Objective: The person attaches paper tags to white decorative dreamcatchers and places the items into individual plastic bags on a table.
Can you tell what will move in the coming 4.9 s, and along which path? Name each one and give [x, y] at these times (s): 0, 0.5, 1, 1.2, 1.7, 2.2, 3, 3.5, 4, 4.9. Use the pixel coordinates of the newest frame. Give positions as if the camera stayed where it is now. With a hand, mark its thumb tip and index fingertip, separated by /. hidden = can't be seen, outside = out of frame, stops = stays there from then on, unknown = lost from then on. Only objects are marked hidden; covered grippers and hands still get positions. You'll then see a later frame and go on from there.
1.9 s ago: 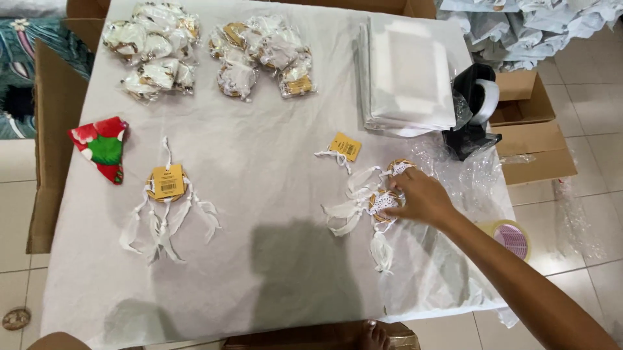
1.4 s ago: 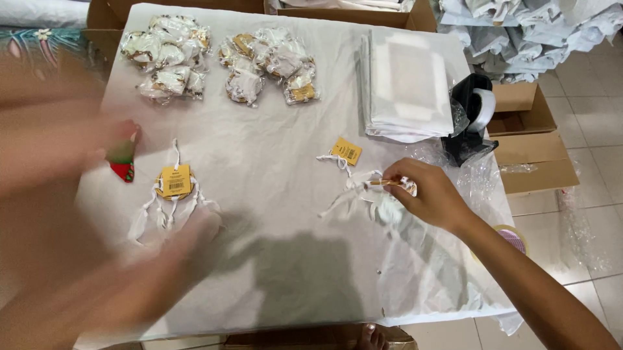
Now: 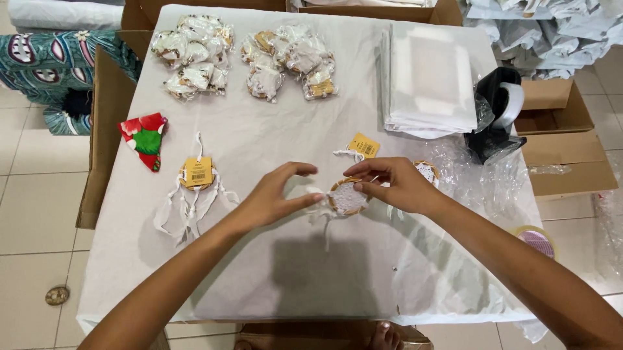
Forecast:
white feathered dreamcatcher without a tag: [348, 196] [329, 171] [328, 175] [336, 181] [324, 171] [328, 181] [327, 194] [322, 177] [317, 186] [314, 165]
left hand: [319, 202]/[317, 172] [317, 177]/[314, 170] [318, 184]/[314, 175] [323, 186]/[320, 178] [317, 179]/[312, 173] [324, 193]/[318, 175] [325, 179]/[321, 174] [316, 161]/[316, 157] [318, 172]/[316, 166] [312, 149]/[307, 142]
right hand: [356, 189]/[347, 173] [343, 198]/[331, 191] [334, 222]/[337, 182] [326, 218]/[329, 180] [320, 215]/[318, 206] [332, 190]/[334, 184] [326, 200]/[328, 196] [327, 186]/[329, 179] [322, 185]/[323, 181] [326, 173]/[333, 171]

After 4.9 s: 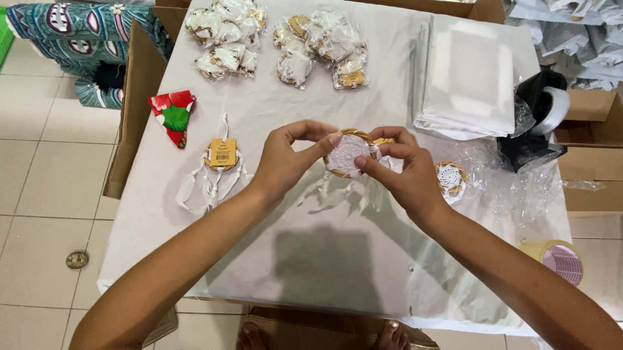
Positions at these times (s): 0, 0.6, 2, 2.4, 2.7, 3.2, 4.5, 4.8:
white feathered dreamcatcher without a tag: [349, 154] [343, 172] [345, 180] [346, 176] [348, 179] [353, 172] [335, 172] [336, 169]
left hand: [345, 138]/[340, 131] [330, 163]/[334, 157] [341, 173]/[340, 160] [341, 187]/[337, 183] [340, 189]/[335, 184] [348, 183]/[347, 172] [286, 204]/[270, 204] [277, 218]/[266, 209]
right hand: [357, 164]/[364, 163] [362, 165]/[368, 144] [350, 191]/[354, 159] [350, 190]/[356, 157] [356, 184]/[361, 157] [362, 180]/[371, 158] [344, 175]/[351, 163] [353, 194]/[352, 175]

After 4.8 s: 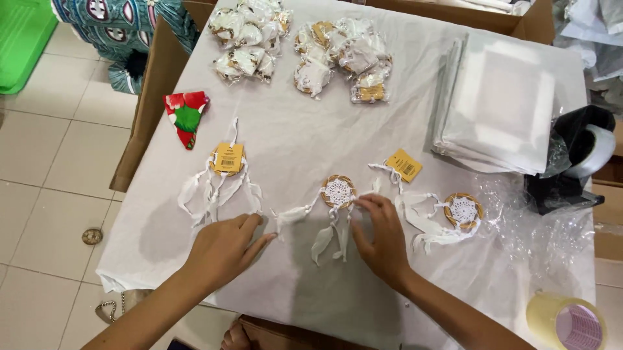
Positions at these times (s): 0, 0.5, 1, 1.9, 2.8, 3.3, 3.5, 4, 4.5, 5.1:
white feathered dreamcatcher without a tag: [338, 192] [342, 194] [331, 172] [328, 167] [326, 165] [328, 165] [327, 165] [326, 163] stops
left hand: [270, 236]/[260, 224] [316, 194]/[342, 192] [316, 180]/[334, 175] [312, 169]/[329, 164] [311, 171]/[328, 165] [316, 172]/[328, 163] [315, 171]/[328, 162] [325, 185]/[341, 169] [328, 182]/[342, 170] [322, 172]/[332, 164]
right hand: [354, 220]/[354, 200] [351, 249]/[344, 229] [334, 177]/[335, 174] [345, 201]/[354, 186] [342, 200]/[358, 194] [352, 200]/[353, 199] [353, 205]/[357, 200] [342, 197]/[344, 178] [350, 200]/[345, 186] [320, 201]/[321, 192]

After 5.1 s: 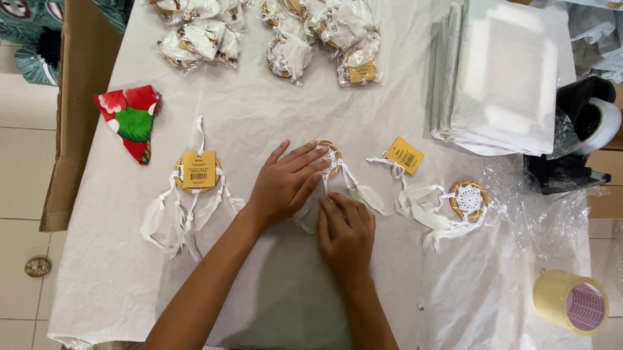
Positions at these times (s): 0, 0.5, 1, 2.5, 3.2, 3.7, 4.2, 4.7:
left hand: [322, 177]/[331, 164] [296, 166]/[321, 160] [306, 165]/[320, 159] [311, 166]/[321, 159] [303, 164]/[317, 155] [310, 168]/[318, 162] stops
right hand: [321, 210]/[321, 199] [311, 217]/[313, 198] [305, 217]/[307, 215] [346, 197]/[349, 186] [366, 201]/[369, 198] [303, 219]/[304, 203] [305, 222]/[304, 220] [328, 209]/[329, 207]

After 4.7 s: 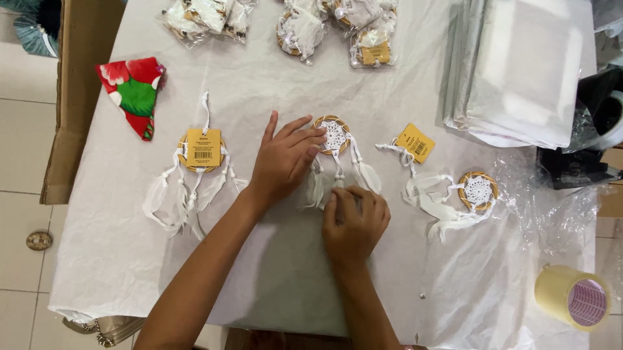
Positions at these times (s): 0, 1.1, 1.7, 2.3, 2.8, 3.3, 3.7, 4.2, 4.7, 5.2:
white feathered dreamcatcher without a tag: [331, 135] [330, 136] [330, 136] [326, 148] [324, 148] [324, 146] [319, 151] [313, 154] [318, 161] [317, 163]
left hand: [317, 147]/[326, 143] [320, 151]/[326, 144] [322, 151]/[326, 144] [327, 171]/[331, 160] [324, 170]/[325, 161] [326, 168]/[328, 162] [325, 171]/[326, 166] [324, 173]/[325, 167] [326, 173]/[328, 168] [280, 182]/[277, 168]
right hand: [333, 195]/[335, 193] [340, 187]/[346, 178] [331, 173]/[345, 169] [338, 170]/[334, 169] [337, 169]/[334, 168] [338, 168]/[335, 167] [333, 169]/[333, 171] [331, 171]/[332, 173] [334, 174]/[337, 176] [339, 174]/[342, 176]

